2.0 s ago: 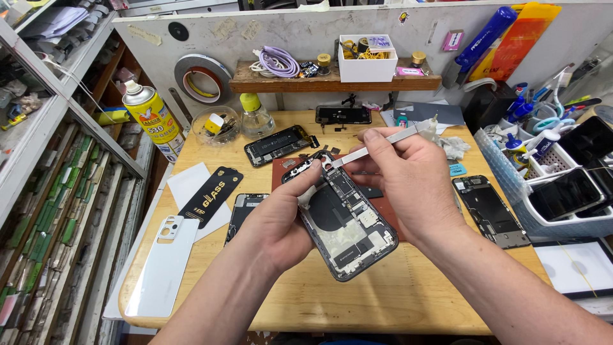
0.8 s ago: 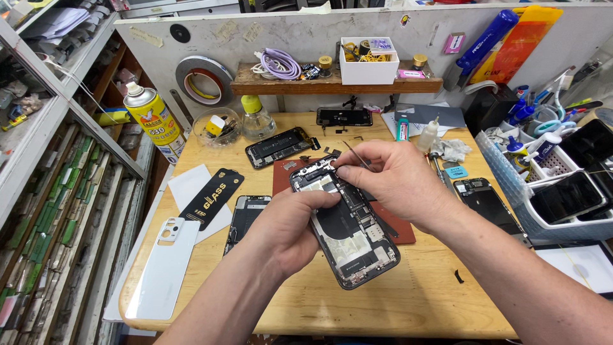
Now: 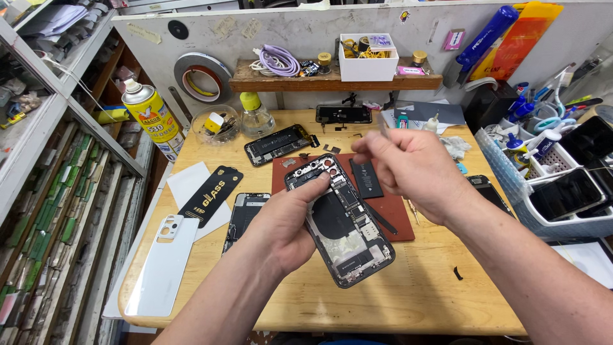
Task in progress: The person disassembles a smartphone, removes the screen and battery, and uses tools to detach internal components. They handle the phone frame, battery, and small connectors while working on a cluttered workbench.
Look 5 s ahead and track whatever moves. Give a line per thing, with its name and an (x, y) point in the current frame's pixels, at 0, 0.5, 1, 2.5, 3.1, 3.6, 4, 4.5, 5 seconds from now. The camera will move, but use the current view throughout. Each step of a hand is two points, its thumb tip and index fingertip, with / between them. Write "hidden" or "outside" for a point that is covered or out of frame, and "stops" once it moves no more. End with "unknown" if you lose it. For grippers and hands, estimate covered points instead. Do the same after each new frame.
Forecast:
opened phone frame with charging coil: (339, 221) (336, 220) (318, 220) (323, 214) stops
flat metal pry tool: (384, 134) (392, 152) (428, 227) stops
left hand: (324, 174)/(335, 176) (317, 177)/(330, 177) (311, 196)/(312, 192) (303, 204)/(297, 183) (306, 205)/(298, 185) stops
right hand: (370, 137)/(354, 151) (389, 129)/(372, 150) (415, 211)/(422, 209) (437, 182)/(445, 178) (441, 182)/(444, 178) (436, 188)/(444, 187) (433, 189)/(437, 185) (434, 187)/(441, 183) (437, 178)/(438, 178)

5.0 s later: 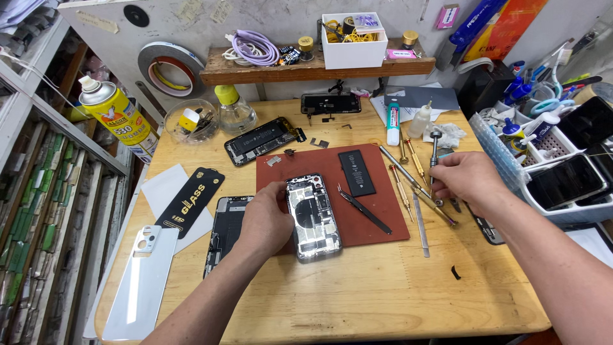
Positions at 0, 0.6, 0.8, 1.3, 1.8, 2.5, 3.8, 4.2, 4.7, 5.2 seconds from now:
dark gray precision screwdriver: (434, 165) (432, 172) (429, 173) (429, 173) (430, 172) (428, 173) (422, 172) stops
gold precision screwdriver: (402, 147) (402, 147) (402, 147) (402, 147) (402, 147) (402, 147) (405, 140) (405, 133) (410, 134) (364, 144)
left hand: (294, 211)/(284, 186) (296, 211)/(285, 187) (298, 211)/(284, 185) (294, 210)/(285, 185) (298, 210)/(285, 186) (297, 211)/(282, 186) (297, 207)/(284, 187) (302, 204)/(288, 186) (298, 204)/(287, 185) (316, 149)/(322, 153)
right hand: (432, 169)/(434, 168) (432, 176)/(436, 174) (429, 178)/(436, 175) (424, 180)/(433, 178) (428, 185)/(433, 175) (430, 188)/(430, 173) (403, 155)/(423, 144) (408, 147)/(422, 138) (415, 144)/(433, 137) (383, 144)/(377, 140)

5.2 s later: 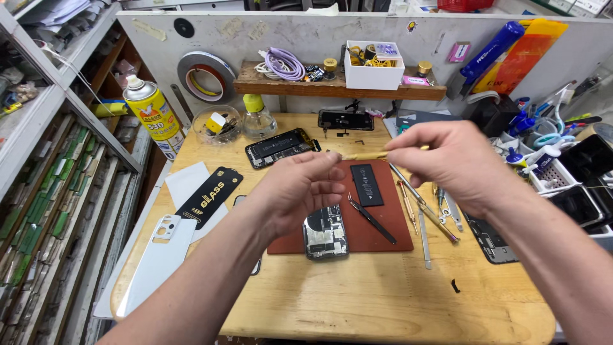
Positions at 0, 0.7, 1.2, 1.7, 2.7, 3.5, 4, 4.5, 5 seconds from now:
gold precision screwdriver: (380, 154) (352, 173) (343, 179) (343, 178) hidden hidden hidden hidden hidden
left hand: (333, 157)/(338, 162) (296, 219)/(288, 203) (302, 230)/(295, 201) stops
right hand: (394, 159)/(389, 155) (345, 173)/(347, 157) (339, 178)/(338, 164) (339, 178)/(338, 164) (321, 177)/(326, 168) (321, 184)/(329, 174) (319, 189)/(317, 178) (319, 176)/(320, 170) (316, 181)/(317, 171)

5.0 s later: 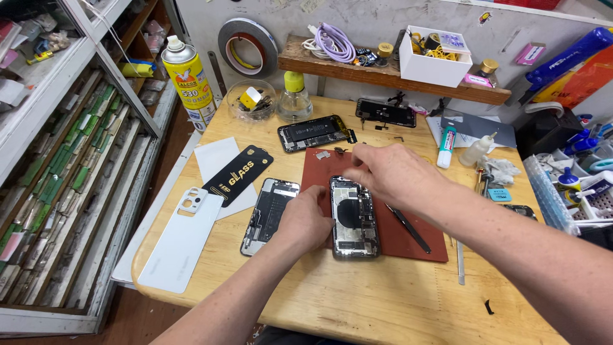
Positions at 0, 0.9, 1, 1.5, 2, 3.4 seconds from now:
gold precision screwdriver: hidden hidden hidden hidden (368, 182) (419, 170)
left hand: (333, 224)/(323, 192) (334, 225)/(322, 191) (332, 224)/(322, 192) (332, 225)/(321, 191) (331, 226)/(320, 192) (318, 166)/(314, 165)
right hand: (357, 175)/(357, 163) (364, 177)/(359, 164) (364, 175)/(355, 164) (366, 176)/(359, 165) (369, 176)/(359, 163) (425, 164)/(427, 162)

